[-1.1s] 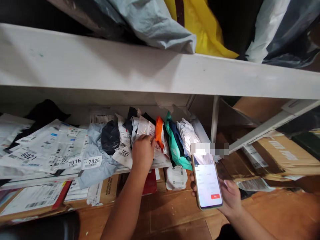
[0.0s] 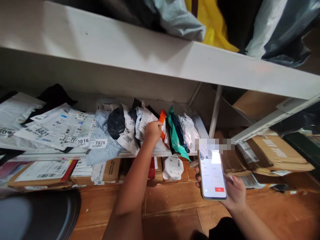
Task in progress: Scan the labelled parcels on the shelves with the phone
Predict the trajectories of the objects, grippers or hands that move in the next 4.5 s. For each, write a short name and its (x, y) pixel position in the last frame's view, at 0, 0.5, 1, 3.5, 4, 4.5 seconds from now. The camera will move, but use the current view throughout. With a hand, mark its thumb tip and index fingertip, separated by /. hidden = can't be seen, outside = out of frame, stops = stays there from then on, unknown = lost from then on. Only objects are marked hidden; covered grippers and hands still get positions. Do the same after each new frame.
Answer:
smartphone: (213, 173) (207, 176) (208, 180) (177, 141) (174, 145) (171, 154)
right hand: (227, 174)/(203, 163) (221, 176)/(198, 166) (220, 167)/(193, 169) (184, 139)/(176, 135) (177, 159)/(174, 136) (176, 172)/(168, 145)

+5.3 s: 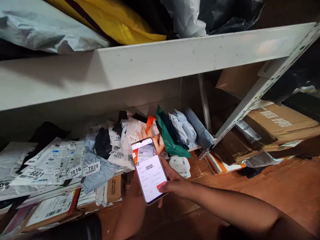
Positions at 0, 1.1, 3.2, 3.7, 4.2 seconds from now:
smartphone: (150, 171) (174, 169) hidden (176, 147) (176, 148)
orange mailer parcel: (153, 129) (148, 130) (147, 134) (149, 133) (148, 130)
left hand: (164, 141)/(160, 138) (160, 146)/(157, 144) (160, 151)/(157, 142) (163, 148)/(162, 143) (152, 139)/(155, 139)
right hand: (158, 194)/(149, 158) (184, 175)/(168, 161) unknown

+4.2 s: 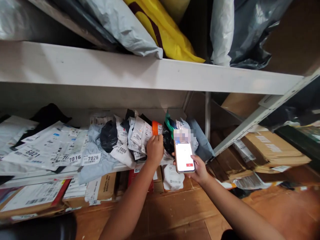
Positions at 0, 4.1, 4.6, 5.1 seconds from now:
smartphone: (184, 151) (172, 169) (172, 174) (189, 167)
right hand: (190, 155)/(175, 152) (175, 187)/(176, 158) (176, 198)/(171, 164) (197, 181)/(189, 153)

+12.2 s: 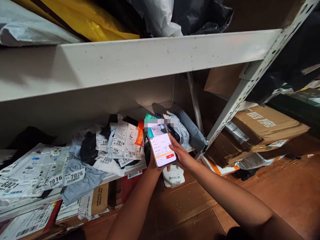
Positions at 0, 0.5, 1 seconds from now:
smartphone: (161, 143) (162, 154) (158, 179)
right hand: (167, 147)/(161, 136) (169, 171)/(162, 143) (169, 197)/(154, 169)

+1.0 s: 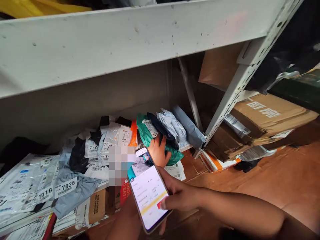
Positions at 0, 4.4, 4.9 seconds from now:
smartphone: (149, 190) (159, 179) (162, 167)
right hand: (159, 213)/(145, 177) (172, 203)/(155, 161) (173, 188)/(160, 152)

